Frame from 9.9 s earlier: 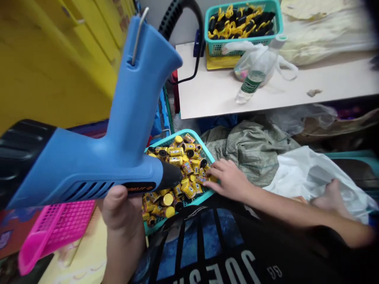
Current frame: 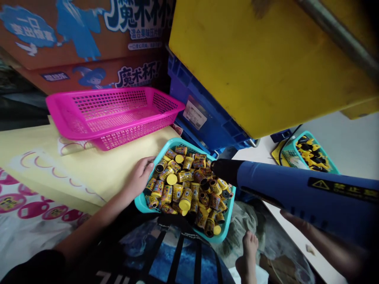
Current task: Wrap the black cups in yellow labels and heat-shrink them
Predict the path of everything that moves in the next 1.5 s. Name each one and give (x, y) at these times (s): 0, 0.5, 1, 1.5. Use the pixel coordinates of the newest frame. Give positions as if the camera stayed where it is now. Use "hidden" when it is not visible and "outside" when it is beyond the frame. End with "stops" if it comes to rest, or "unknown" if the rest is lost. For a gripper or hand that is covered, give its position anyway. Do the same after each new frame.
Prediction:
blue heat gun: (302, 193) (297, 183) (289, 167) (275, 138)

